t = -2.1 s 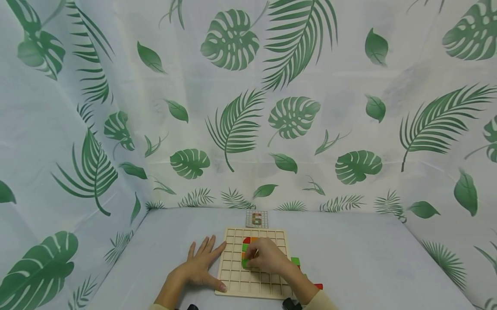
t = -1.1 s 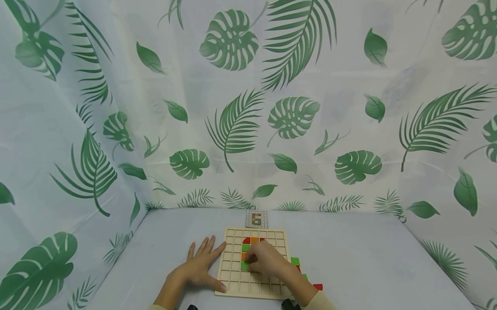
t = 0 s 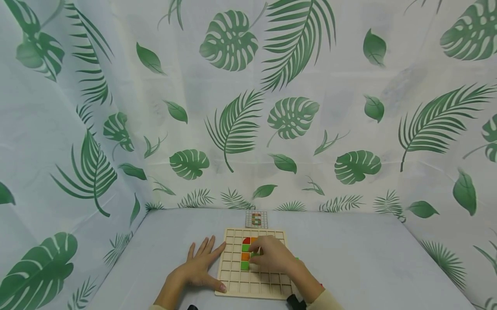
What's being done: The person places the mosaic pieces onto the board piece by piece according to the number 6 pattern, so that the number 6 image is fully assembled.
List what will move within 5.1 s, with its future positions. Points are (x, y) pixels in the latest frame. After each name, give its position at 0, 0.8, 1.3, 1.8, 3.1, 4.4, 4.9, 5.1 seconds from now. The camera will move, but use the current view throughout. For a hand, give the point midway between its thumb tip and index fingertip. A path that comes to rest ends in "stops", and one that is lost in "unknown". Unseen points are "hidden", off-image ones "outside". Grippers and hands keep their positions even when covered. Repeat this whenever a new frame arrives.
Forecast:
green square tile: (297, 259) (297, 259) (297, 259) (297, 259) (294, 260) (281, 247) (272, 253) (269, 256)
right hand: (257, 257) (274, 247) (283, 245) (293, 248) (302, 260) (288, 247) (280, 253) (276, 256)

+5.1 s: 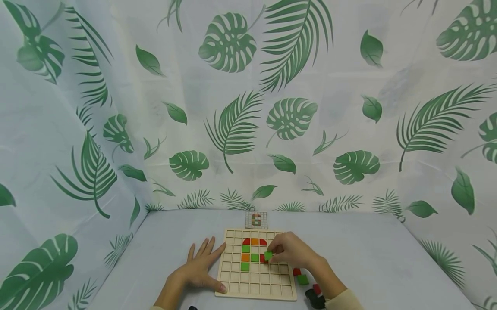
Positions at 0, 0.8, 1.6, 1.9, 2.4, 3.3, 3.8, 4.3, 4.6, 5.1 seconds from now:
green square tile: (269, 257) (265, 266) stops
red quarter-circle tile: (297, 272) (297, 272) (297, 272) (297, 272) (297, 272) (297, 272) (296, 271) (296, 270) (296, 268) (296, 261)
right hand: (276, 256) (271, 267) (271, 269) (272, 265) (287, 252) (301, 264) (305, 269) (306, 269) (305, 267) (302, 260)

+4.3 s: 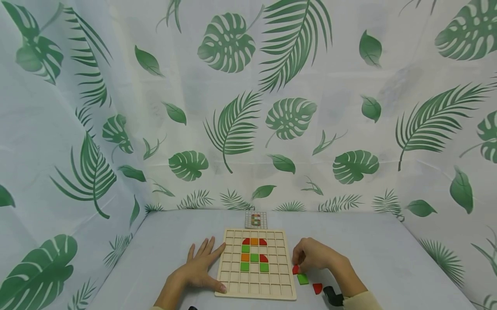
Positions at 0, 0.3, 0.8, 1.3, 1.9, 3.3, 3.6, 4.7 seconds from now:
red quarter-circle tile: (296, 270) (296, 268) (295, 261) (289, 253) (275, 251) (246, 273) stops
right hand: (305, 268) (305, 266) (302, 259) (294, 250) (280, 248) (250, 271) (249, 273) (248, 277)

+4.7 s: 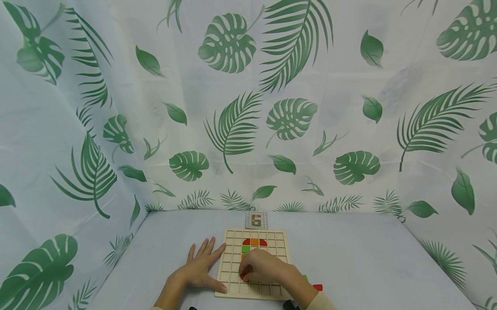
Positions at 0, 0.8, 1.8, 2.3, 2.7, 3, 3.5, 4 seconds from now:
right hand: (249, 278) (249, 277) (260, 267) (280, 253) (292, 252) (295, 255) (301, 263) (306, 271)

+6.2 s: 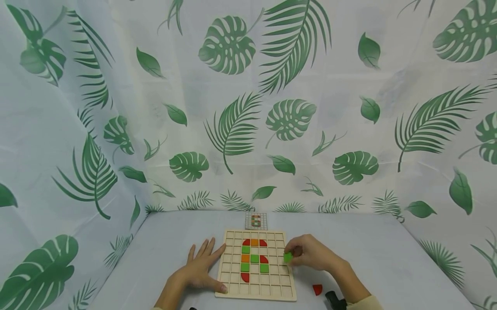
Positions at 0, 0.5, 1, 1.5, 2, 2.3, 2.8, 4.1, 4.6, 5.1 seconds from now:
green square tile: (288, 257) (277, 255) (267, 261) (258, 272) (256, 277) stops
right hand: (293, 259) (282, 255) (273, 261) (265, 272) (262, 279) (262, 279) (261, 280) (302, 262) (324, 288) unknown

